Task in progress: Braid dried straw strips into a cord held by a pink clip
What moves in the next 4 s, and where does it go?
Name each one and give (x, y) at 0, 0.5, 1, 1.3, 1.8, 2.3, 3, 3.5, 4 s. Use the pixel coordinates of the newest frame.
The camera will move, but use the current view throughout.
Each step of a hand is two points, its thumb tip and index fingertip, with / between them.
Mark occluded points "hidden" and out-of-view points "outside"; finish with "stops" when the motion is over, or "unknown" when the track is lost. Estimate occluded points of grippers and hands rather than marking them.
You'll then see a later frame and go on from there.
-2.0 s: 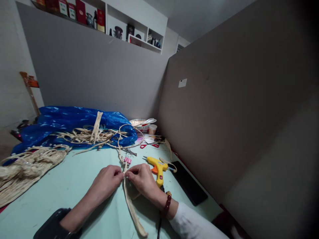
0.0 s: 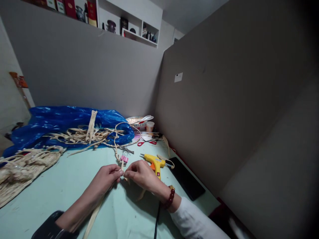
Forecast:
thin twisted straw strip: (170, 161) (170, 161) (161, 156) (160, 156) (156, 154) (152, 151) (127, 159) hidden hidden
right hand: (125, 174)/(125, 180) (129, 173)/(127, 178) (163, 153)/(163, 154) (163, 155)/(161, 157) (152, 145)/(152, 146) (152, 145)/(151, 145) (136, 160)/(132, 160) (164, 139)/(166, 142) (159, 135)/(161, 134)

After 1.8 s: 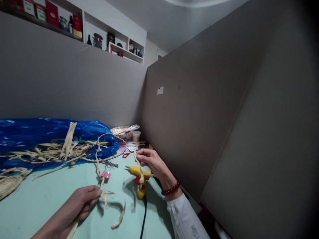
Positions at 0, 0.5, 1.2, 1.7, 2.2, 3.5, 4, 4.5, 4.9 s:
thin twisted straw strip: (139, 166) (132, 164) (105, 177) hidden hidden hidden (142, 140) (154, 138) (152, 148)
wide straw strip: (151, 147) (151, 147) (151, 147) (151, 148) hidden (105, 182) (113, 207) (110, 212) (109, 211)
right hand: (135, 157)/(136, 157) (134, 157)/(133, 157) (116, 176)/(113, 176) (150, 149)/(151, 152) (145, 145)/(146, 144) (110, 184)/(107, 185) (128, 153)/(125, 157) (152, 149)/(151, 151) (134, 157)/(130, 157)

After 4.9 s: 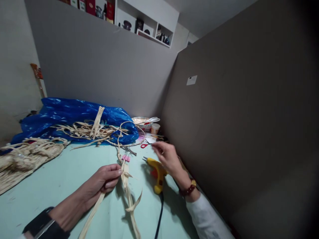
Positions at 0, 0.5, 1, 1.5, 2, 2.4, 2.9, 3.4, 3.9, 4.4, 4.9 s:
thin twisted straw strip: (174, 143) (170, 160) stops
wide straw strip: (129, 198) (134, 191) (138, 186) (137, 183) (129, 182) (122, 183) (126, 155) (125, 192) (120, 201) (127, 190) (126, 187)
left hand: (125, 169)/(119, 174) (128, 171)/(122, 177) (128, 169)/(121, 175) (129, 173)/(121, 176) (128, 173)/(119, 175) (125, 176)/(120, 174) (125, 172)/(120, 173) (125, 169)/(125, 172) (126, 169)/(123, 172) (128, 171)/(125, 174) (127, 173)/(126, 174)
right hand: (154, 149)/(149, 148) (129, 168)/(132, 170) (136, 160)/(139, 156) (138, 158)/(136, 154) (140, 158)/(139, 155) (137, 168)/(134, 166) (139, 161)/(140, 167) (139, 197)/(145, 206) (129, 215)/(127, 209) (132, 166)/(131, 172) (134, 176)/(129, 177)

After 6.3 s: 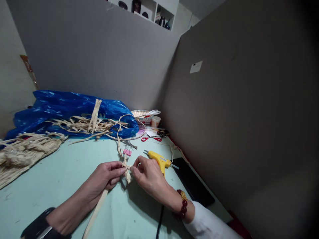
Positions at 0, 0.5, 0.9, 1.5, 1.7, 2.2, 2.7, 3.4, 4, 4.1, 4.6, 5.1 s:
wide straw strip: (129, 175) (129, 176) (128, 176) (127, 177) (138, 179) hidden hidden (117, 196) (116, 203) (117, 202) (119, 198) hidden
left hand: (130, 167)/(127, 170) (130, 168)/(129, 169) (131, 168)/(125, 172) (129, 168)/(123, 172) (129, 168)/(122, 171) (128, 171)/(124, 174) (128, 170)/(123, 172) (128, 171)/(124, 175) (126, 173)/(124, 181) (125, 173)/(122, 182) (123, 173)/(123, 183) (128, 182)/(131, 188)
right hand: (134, 168)/(134, 171) (132, 171)/(133, 176) (132, 176)/(131, 184) (132, 175)/(129, 182) (134, 164)/(132, 165) (127, 177)/(127, 185) (127, 192)/(125, 192) (124, 173)/(125, 183) (130, 174)/(128, 184) (130, 173)/(129, 184) (125, 171)/(129, 182) (128, 171)/(131, 181)

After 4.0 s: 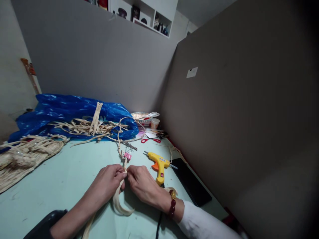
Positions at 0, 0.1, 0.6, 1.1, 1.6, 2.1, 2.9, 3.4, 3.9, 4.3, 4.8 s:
left hand: (127, 173)/(125, 180) (126, 173)/(124, 182) (124, 173)/(125, 183) (129, 181)/(132, 187) (123, 197)/(132, 195) (130, 166)/(129, 167) (133, 170)/(128, 179) (130, 173)/(121, 179) (130, 173)/(124, 181) (132, 170)/(125, 181) (129, 167)/(122, 175)
right hand: (130, 174)/(129, 183) (130, 173)/(130, 183) (127, 171)/(130, 182) (129, 171)/(132, 180) (127, 173)/(126, 180) (129, 168)/(133, 177) (130, 172)/(129, 171) (132, 172)/(134, 178) (130, 179)/(131, 184) (127, 182)/(130, 184) (132, 171)/(126, 173)

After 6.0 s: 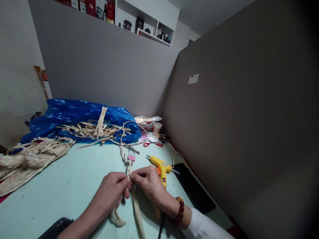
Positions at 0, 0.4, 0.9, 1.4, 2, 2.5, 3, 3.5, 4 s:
left hand: (131, 177)/(129, 191) (131, 183)/(132, 194) (132, 168)/(128, 180) (133, 178)/(129, 183) (128, 180)/(122, 186) (135, 179)/(125, 187) (137, 178)/(132, 186) (130, 181)/(127, 195) (130, 181)/(131, 190)
right hand: (132, 175)/(129, 185) (131, 177)/(136, 187) (131, 174)/(131, 183) (131, 181)/(128, 187) (132, 182)/(134, 187) (127, 201)/(127, 198) (132, 176)/(132, 182) (133, 180)/(132, 188) (132, 179)/(130, 187)

